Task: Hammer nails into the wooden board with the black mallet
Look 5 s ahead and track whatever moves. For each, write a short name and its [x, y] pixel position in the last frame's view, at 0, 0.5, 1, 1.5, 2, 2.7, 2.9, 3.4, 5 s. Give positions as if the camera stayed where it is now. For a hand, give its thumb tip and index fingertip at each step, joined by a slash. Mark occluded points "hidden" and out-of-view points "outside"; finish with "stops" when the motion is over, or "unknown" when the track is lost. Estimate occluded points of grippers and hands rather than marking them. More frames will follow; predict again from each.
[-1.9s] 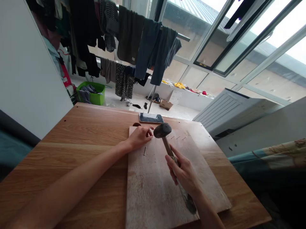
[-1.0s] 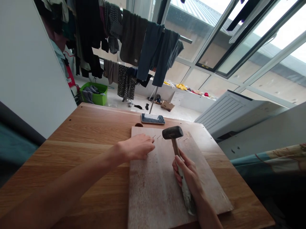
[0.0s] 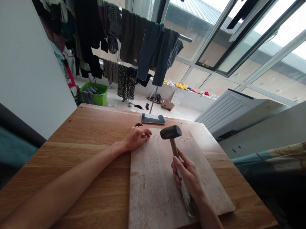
black mallet with white handle: [178, 161] [168, 161] [199, 186] [197, 184] stops
wooden board: [170, 175] [170, 175] [170, 175] [170, 175] [208, 176] [182, 176] [173, 177] stops
left hand: [149, 137]/[151, 136] [148, 137]/[151, 131] [150, 138]/[151, 131] [131, 196]/[138, 174] [188, 204]/[190, 186] [145, 182]/[151, 173] [125, 184]/[132, 175] [124, 175]/[130, 169] [165, 139]/[167, 137]
right hand: [173, 156]/[170, 147] [162, 156]/[160, 145] [199, 175]/[190, 170] [212, 200]/[208, 184] [250, 189]/[248, 181] [232, 203]/[229, 185] [198, 226]/[190, 200] [201, 194]/[186, 188] unknown

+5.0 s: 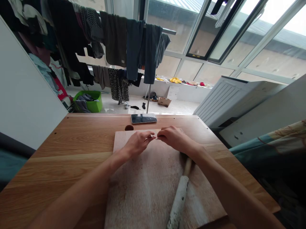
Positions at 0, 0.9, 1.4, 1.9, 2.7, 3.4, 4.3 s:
black mallet with white handle: [185, 178] [185, 178] [185, 178] [185, 178] [197, 185] [203, 176] [197, 162]
wooden board: [158, 178] [155, 178] [79, 184] [109, 186] [156, 179] stops
metal nail: [177, 138] [177, 138] [177, 138] [177, 138] [154, 152] [178, 137] [177, 136]
left hand: [154, 138]/[157, 136] [115, 205]/[119, 183] [13, 210]/[18, 186] [56, 221]/[61, 191] [144, 152]/[150, 153] [179, 139]/[181, 139] [176, 139]/[179, 136]

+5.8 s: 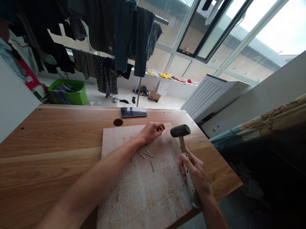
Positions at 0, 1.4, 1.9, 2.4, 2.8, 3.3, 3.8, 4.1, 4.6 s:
black mallet with white handle: [185, 159] [184, 159] [185, 159] [185, 158] [176, 158] [176, 162] [180, 166] stops
metal nail: [150, 153] [150, 153] [150, 153] [150, 153] [150, 153] [150, 153] [152, 154] [149, 129] [149, 133]
metal nail: hidden [150, 145] [156, 129] [155, 131] [156, 132] stops
left hand: [161, 132]/[165, 131] [147, 149]/[146, 144] [158, 132]/[159, 129] [156, 134]/[158, 132] [155, 134]/[158, 130] [154, 138]/[155, 132] [150, 156]/[151, 157] [150, 131]/[153, 129] [148, 135]/[151, 134]
right hand: [181, 154]/[180, 158] [181, 156]/[180, 163] [182, 156]/[180, 163] [182, 156]/[178, 160] [171, 156]/[170, 149] [172, 160]/[171, 151] [175, 165]/[173, 157] stops

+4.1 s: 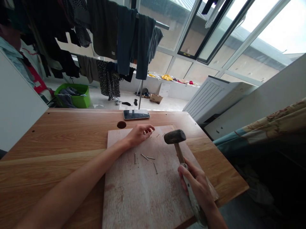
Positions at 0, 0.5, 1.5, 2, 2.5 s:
black mallet with white handle: [184, 169] [183, 168] [171, 163] [178, 162] [177, 161]
metal nail: [151, 158] [151, 158] [151, 158] [150, 156] [144, 135]
left hand: [152, 133]/[155, 131] [151, 136]/[153, 136] [150, 139]/[152, 133] [148, 152]/[147, 152] [142, 138]/[143, 140]
right hand: [180, 165]/[175, 159] [179, 165]/[174, 159] [166, 161]/[164, 152] [174, 157]/[171, 160] [174, 157]/[170, 154]

